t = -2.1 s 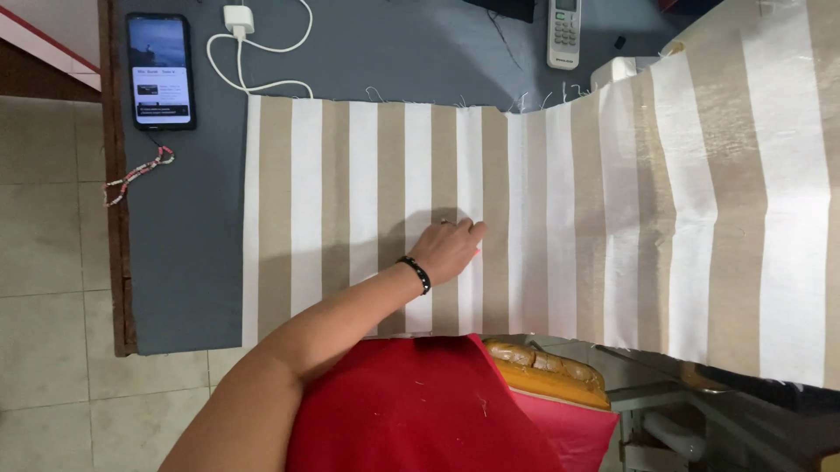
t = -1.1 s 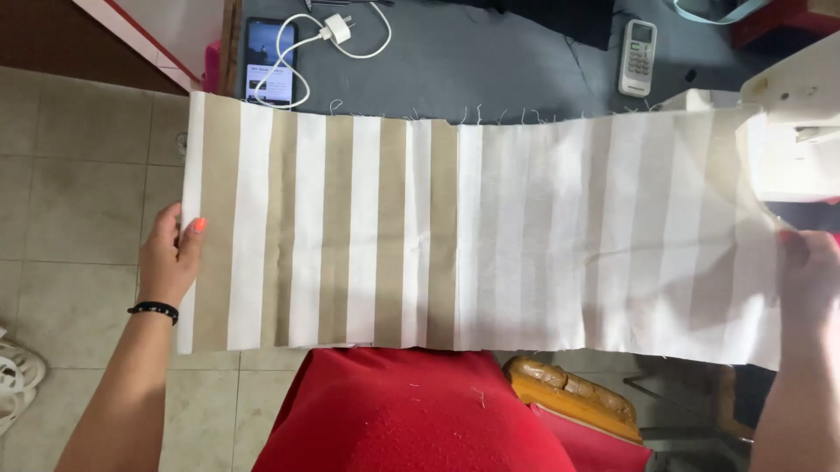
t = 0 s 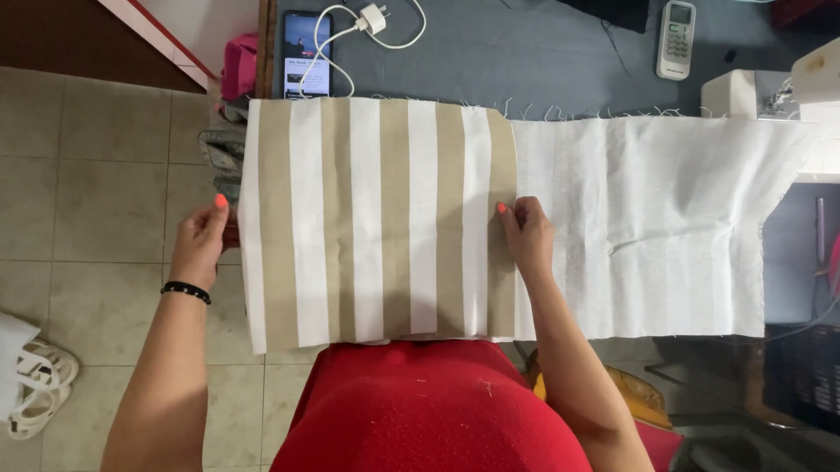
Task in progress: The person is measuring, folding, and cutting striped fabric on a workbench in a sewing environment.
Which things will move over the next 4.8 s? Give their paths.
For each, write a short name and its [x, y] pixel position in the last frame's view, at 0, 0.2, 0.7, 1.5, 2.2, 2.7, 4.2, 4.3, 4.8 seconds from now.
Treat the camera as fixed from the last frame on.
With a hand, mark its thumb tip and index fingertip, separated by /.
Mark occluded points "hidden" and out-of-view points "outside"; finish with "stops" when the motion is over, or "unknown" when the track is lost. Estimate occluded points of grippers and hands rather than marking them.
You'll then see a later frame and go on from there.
beige and white striped fabric: [512, 229] [514, 231] [498, 233] [506, 234] [525, 231] [557, 227] [404, 227] [403, 228] [508, 70]
left hand: [227, 197]/[237, 216] [249, 199]/[255, 212] [221, 213]/[218, 223] [483, 236]/[459, 238] [487, 236]/[481, 245] [531, 233]/[519, 230] [284, 194]/[262, 190] [282, 177]/[261, 172] [270, 114]/[256, 109]
right hand: [503, 210]/[511, 213] [494, 213]/[507, 221] [515, 221]/[521, 213] [721, 260]/[782, 257] [744, 258]/[779, 270] unknown

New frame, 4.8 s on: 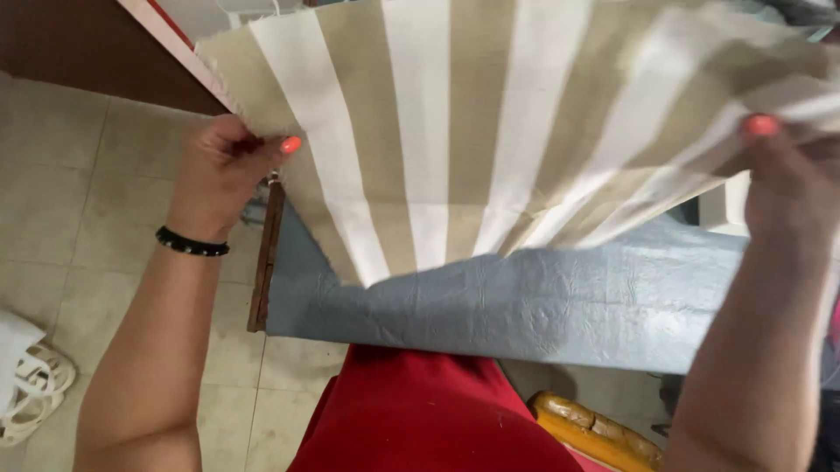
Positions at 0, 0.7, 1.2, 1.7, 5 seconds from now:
beige and white striped fabric: [505, 131] [528, 256] [494, 255] [491, 252] [650, 273]
left hand: [296, 156]/[284, 151] [386, 163]/[386, 155] [382, 208]/[370, 198] [446, 217]/[447, 217] [630, 274]/[612, 278]
right hand: [746, 131]/[759, 98] [682, 198]/[710, 219] [566, 208]/[591, 179] [453, 259]/[455, 235] unknown

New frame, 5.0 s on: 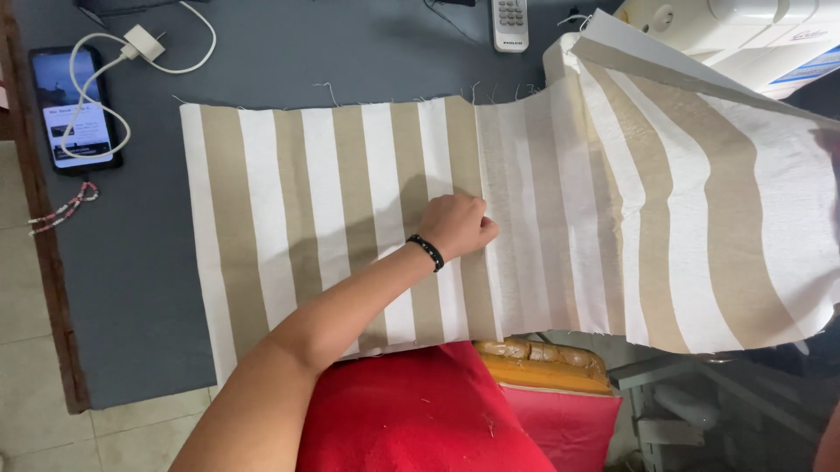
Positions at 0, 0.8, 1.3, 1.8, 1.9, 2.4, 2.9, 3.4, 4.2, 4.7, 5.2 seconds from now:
beige and white striped fabric: [505, 216] [506, 218] [518, 208] [513, 213] [513, 214] [519, 213] [509, 209] [349, 233] [336, 231] [339, 227] [350, 225]
left hand: [484, 223]/[471, 230] [488, 222]/[480, 215] [488, 181]/[498, 181] [484, 182]/[485, 194] [484, 175]/[485, 193] [487, 205]/[506, 167] [355, 225]/[347, 172] [278, 218]/[263, 172] [215, 183]/[216, 190] [193, 177]/[188, 182] [201, 174]/[189, 178]

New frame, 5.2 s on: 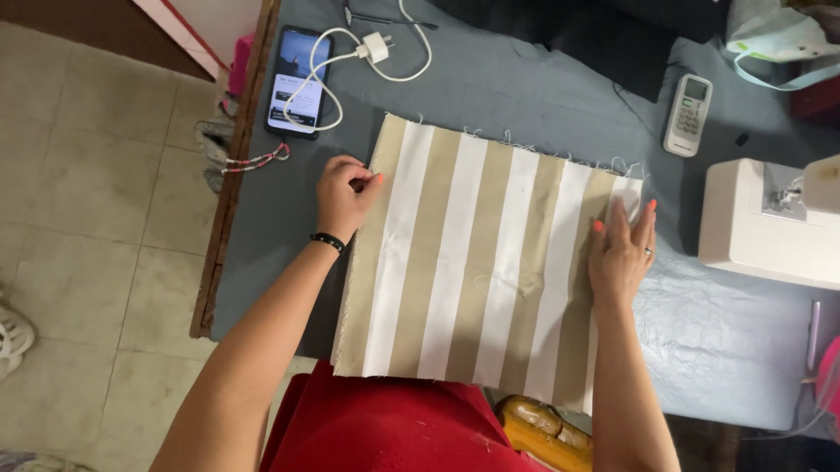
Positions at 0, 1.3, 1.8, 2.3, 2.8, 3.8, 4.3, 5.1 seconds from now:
beige and white striped fabric: [486, 265] [491, 260] [489, 255] [489, 257] [488, 256] [486, 264] [485, 232] [475, 216]
left hand: [377, 177]/[367, 178] [461, 196]/[461, 155] [461, 225]/[462, 192] [415, 340]/[411, 269] [420, 341]/[409, 270] [352, 282]/[337, 269] [449, 125]/[468, 117] [402, 362]/[432, 356]
right hand: [597, 226]/[621, 202] [461, 220]/[500, 172] [577, 199]/[624, 173] [523, 220]/[559, 183] [565, 318]/[613, 293] [607, 323]/[609, 335] [464, 358]/[446, 372] [525, 346]/[564, 309]

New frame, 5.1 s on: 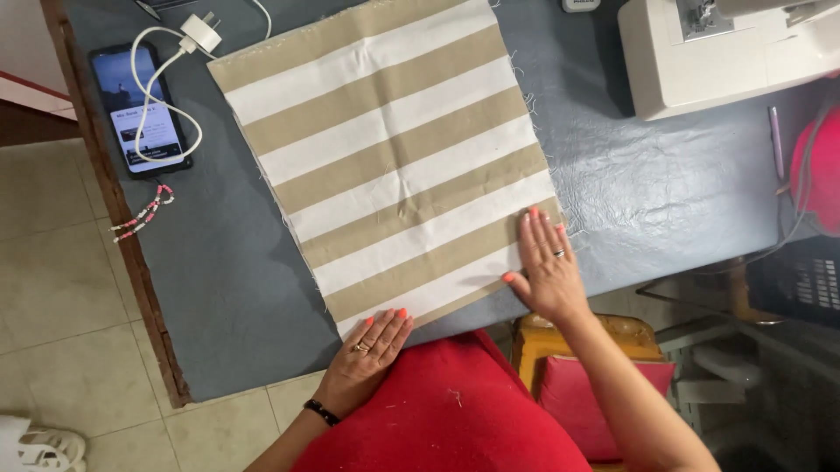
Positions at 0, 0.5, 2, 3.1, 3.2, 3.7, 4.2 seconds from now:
beige and white striped fabric: [394, 164] [405, 171] [402, 167] [416, 215] [413, 213] [395, 207] [385, 203]
left hand: [386, 338]/[410, 321] [348, 364]/[365, 348] [364, 83]/[341, 18] [296, 69]/[301, 65] [297, 68]/[300, 64] [273, 52]/[249, 66] [212, 67]/[212, 93]
right hand: [498, 270]/[522, 218] [536, 297]/[507, 290] [428, 65]/outside [401, 346]/[372, 326] [416, 344]/[387, 334] [435, 375]/[407, 356] [473, 322]/[465, 328]

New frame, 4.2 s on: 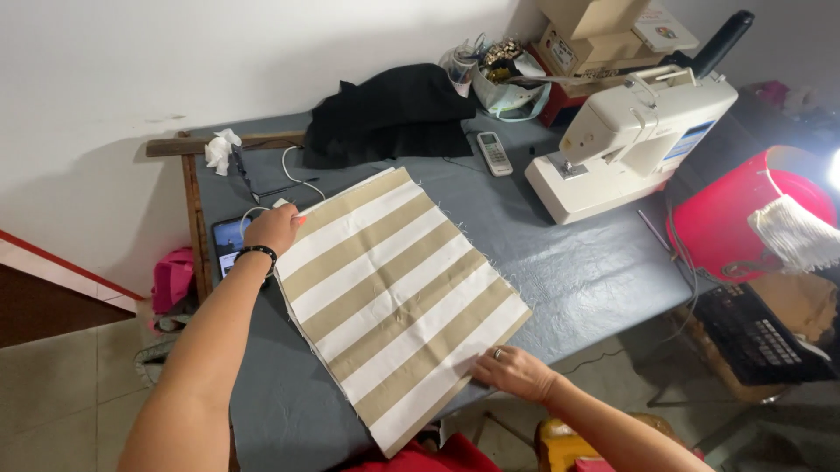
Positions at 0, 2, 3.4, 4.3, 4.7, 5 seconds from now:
beige and white striped fabric: [398, 299] [401, 301] [395, 310] [412, 306] [414, 306] [405, 305]
metal scissors: hidden outside [616, 454] [575, 416] [557, 407] [564, 403]
left hand: [294, 215]/[290, 230] [325, 363]/[310, 357] [529, 381]/[531, 351] [520, 361]/[520, 357] [542, 378]/[533, 342] [528, 360]/[525, 348]
right hand: [478, 363]/[473, 369] outside outside [603, 427]/[570, 453] [581, 408]/[548, 434] [595, 411]/[558, 439]

